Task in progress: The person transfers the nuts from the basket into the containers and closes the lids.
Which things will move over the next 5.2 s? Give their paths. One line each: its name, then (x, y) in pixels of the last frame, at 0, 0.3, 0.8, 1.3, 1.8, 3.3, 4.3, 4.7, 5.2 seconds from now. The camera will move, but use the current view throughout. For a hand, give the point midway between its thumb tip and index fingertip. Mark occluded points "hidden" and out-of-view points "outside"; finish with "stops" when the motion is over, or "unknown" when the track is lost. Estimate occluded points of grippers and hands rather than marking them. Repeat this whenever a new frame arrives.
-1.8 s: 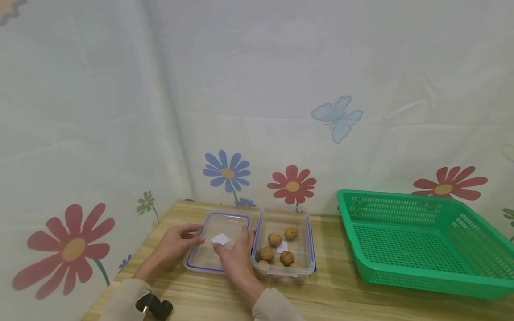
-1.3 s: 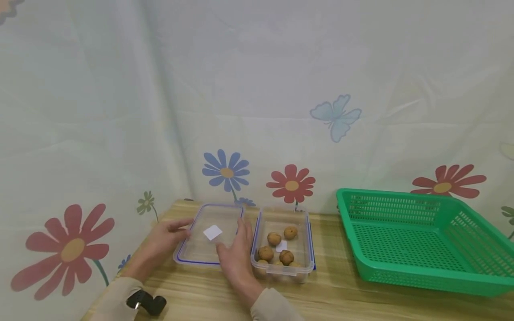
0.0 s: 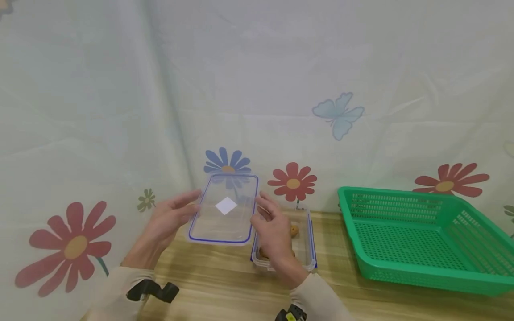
clear plastic lid with blue rim: (225, 208) (247, 204) (269, 205) (283, 203) (285, 205) (285, 194) (285, 214) (286, 220) (286, 226)
left hand: (197, 197) (217, 195) (238, 193) (250, 190) (254, 194) (255, 190) (257, 199) (258, 206) (258, 211)
right hand: (250, 205) (271, 202) (293, 200) (309, 196) (312, 196) (309, 193) (305, 205) (303, 213) (301, 218)

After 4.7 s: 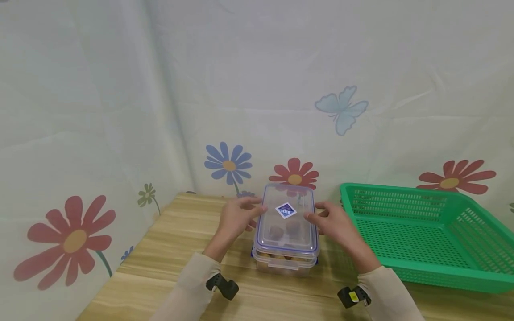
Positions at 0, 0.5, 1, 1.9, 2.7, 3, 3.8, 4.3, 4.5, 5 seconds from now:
clear plastic lid with blue rim: (287, 217) (286, 222) (284, 223) (280, 226) stops
left hand: (259, 202) (259, 207) (258, 207) (254, 210) (254, 212) (254, 212) (253, 207) stops
right hand: (305, 209) (302, 214) (300, 215) (297, 218) (297, 221) (298, 219) (297, 211) stops

